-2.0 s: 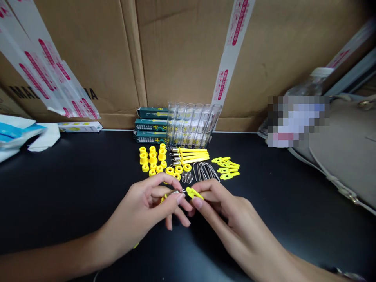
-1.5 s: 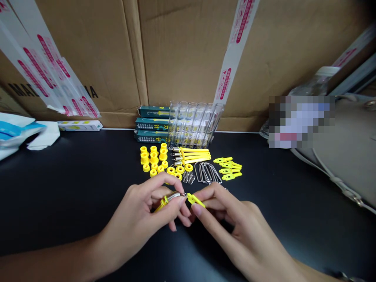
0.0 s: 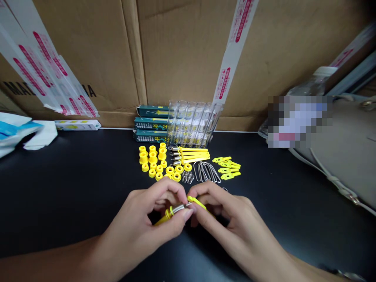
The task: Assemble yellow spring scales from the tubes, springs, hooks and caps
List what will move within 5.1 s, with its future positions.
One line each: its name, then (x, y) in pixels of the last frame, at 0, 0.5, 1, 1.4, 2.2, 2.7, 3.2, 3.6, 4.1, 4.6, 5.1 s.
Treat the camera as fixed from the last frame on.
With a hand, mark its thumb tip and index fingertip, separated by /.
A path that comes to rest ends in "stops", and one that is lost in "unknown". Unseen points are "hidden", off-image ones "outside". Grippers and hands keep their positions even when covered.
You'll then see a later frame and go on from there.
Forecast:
yellow rod with metal spring, cap and hook: (170, 212) (168, 212) (168, 212) (167, 211) (167, 210) (169, 207) (167, 206) (167, 211) (160, 204) (149, 223) (142, 234)
flat neon-yellow plastic tab: (197, 202) (197, 204) (197, 204) (199, 204) (199, 205) (201, 207) (204, 204) (203, 207) (202, 210) (204, 215) (194, 211)
left hand: (190, 207)/(185, 209) (193, 208)/(182, 210) (194, 209)/(182, 210) (192, 208)/(181, 210) (193, 210)/(179, 214) (196, 207)/(185, 197) (192, 205)/(179, 201) (192, 209)/(185, 207) (177, 191)/(182, 207) (174, 189)/(155, 217) (178, 193)/(157, 225)
right hand: (190, 207)/(187, 208) (183, 204)/(180, 207) (184, 203)/(182, 207) (190, 208)/(183, 203) (193, 209)/(188, 208) (192, 209)/(187, 210) (194, 204)/(188, 206) (189, 206)/(184, 210) (190, 211)/(184, 215) (193, 216)/(185, 218) (185, 216)/(185, 210)

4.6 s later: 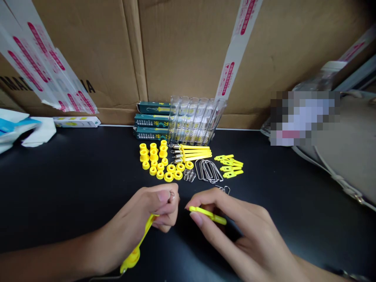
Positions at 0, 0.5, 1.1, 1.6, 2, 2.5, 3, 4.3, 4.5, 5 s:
yellow rod with metal spring, cap and hook: (150, 222) (144, 234) (149, 235) hidden hidden hidden hidden (164, 199) (163, 204) (162, 202)
flat neon-yellow plastic tab: (207, 215) (197, 210) (196, 210) (192, 211) (192, 212) (193, 213) (216, 211) (207, 215) (205, 221) (205, 221)
left hand: (176, 188)/(157, 216) (180, 192)/(158, 225) (183, 197)/(180, 232) (184, 202)/(180, 234) (180, 206)/(178, 237) (181, 202)/(181, 235) (190, 195)/(184, 234) (175, 200)/(182, 212) (177, 208)/(182, 224) (178, 210)/(178, 230)
right hand: (196, 216)/(188, 217) (188, 215)/(188, 209) (191, 207)/(186, 213) (192, 213)/(191, 221) (193, 214)/(200, 233) (192, 218)/(197, 230) (210, 216)/(202, 202) (194, 224)/(189, 218) (193, 231)/(188, 227) (196, 227)/(188, 226)

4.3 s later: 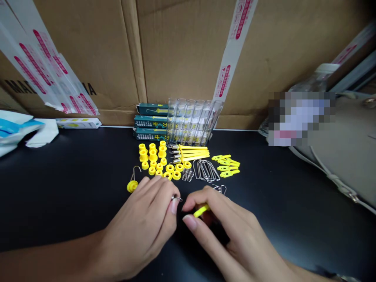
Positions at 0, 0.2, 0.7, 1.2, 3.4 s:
flat neon-yellow plastic tab: (201, 211) (199, 217) (199, 217) (201, 212) (193, 223)
left hand: (172, 197)/(178, 209) (173, 204)/(178, 220) (175, 206)/(175, 226) (171, 206)/(171, 228) (169, 213)/(174, 229)
right hand: (189, 219)/(184, 213) (188, 226)/(183, 222) (191, 222)/(183, 221) (190, 218)/(185, 217) (191, 227)/(196, 238)

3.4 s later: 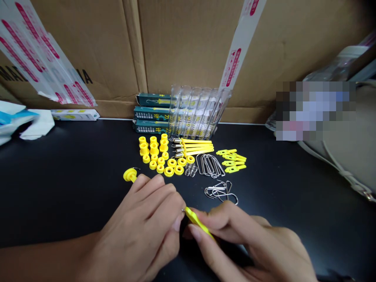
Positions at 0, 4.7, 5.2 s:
flat neon-yellow plastic tab: (198, 222) (185, 252) hidden
right hand: (196, 226)/(202, 239) (201, 246)/(170, 224) unknown

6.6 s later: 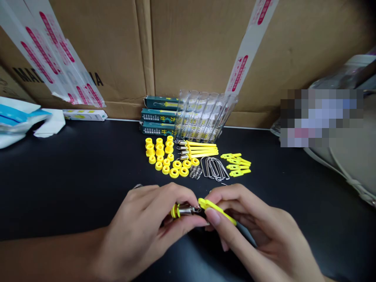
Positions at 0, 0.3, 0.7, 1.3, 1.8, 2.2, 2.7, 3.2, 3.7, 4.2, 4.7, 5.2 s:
yellow rod with metal spring, cap and hook: (176, 211) (172, 203) (174, 206) (176, 210) (181, 231) (174, 213) (174, 212) (172, 205) (178, 208) (177, 204) (171, 202) (171, 207)
flat neon-yellow plastic tab: (216, 211) (222, 210) (224, 200) (227, 191) (221, 202) (229, 186) (229, 190) (223, 197) (227, 197) (222, 195) (218, 202) (217, 204)
left hand: (205, 215)/(194, 209) (198, 203)/(193, 201) (199, 208)/(197, 197) (204, 215)/(206, 200) (211, 244)/(215, 220) (204, 220)/(217, 206) (201, 217)/(214, 203) (199, 210)/(192, 196) (196, 208)/(196, 198) (195, 205)/(197, 199) (183, 203)/(183, 215) (182, 207)/(180, 221)
right hand: (205, 209)/(202, 209) (210, 204)/(216, 210) (208, 202)/(199, 190) (202, 194)/(198, 198) (190, 211)/(202, 222) (213, 189)/(191, 190) (208, 189)/(196, 193) (196, 207)/(198, 209) (199, 206)/(199, 214) (197, 197)/(201, 215) (190, 210)/(201, 226) (190, 206)/(205, 232)

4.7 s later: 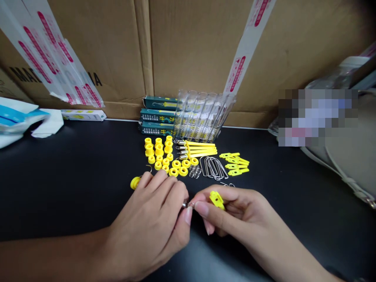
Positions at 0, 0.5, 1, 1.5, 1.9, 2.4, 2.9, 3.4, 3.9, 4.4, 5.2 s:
yellow rod with metal spring, cap and hook: (170, 201) (170, 206) (178, 206) (178, 206) (177, 213) (174, 205) (174, 196) (173, 198) (171, 200) (172, 205) (175, 206)
flat neon-yellow plastic tab: (217, 200) (216, 202) (219, 194) (215, 194) (217, 192) (209, 189) (211, 190) (216, 195) (214, 201) (215, 205) (214, 207)
left hand: (182, 202)/(182, 214) (181, 206)/(180, 220) (200, 205)/(191, 203) (195, 205)/(192, 211) (197, 207)/(188, 213) (188, 203)/(193, 201) (189, 195)/(195, 191) (191, 198)/(189, 193) (190, 198)/(189, 200) (185, 205)/(191, 211) (186, 208)/(194, 208)
right hand: (190, 208)/(200, 224) (189, 204)/(204, 230) (200, 194)/(217, 226) (196, 198)/(214, 222) (195, 202)/(198, 200) (208, 195)/(196, 182) (204, 193)/(199, 192) (208, 194)/(198, 195) (203, 200)/(196, 210) (199, 209)/(197, 215) (197, 210)/(196, 221)

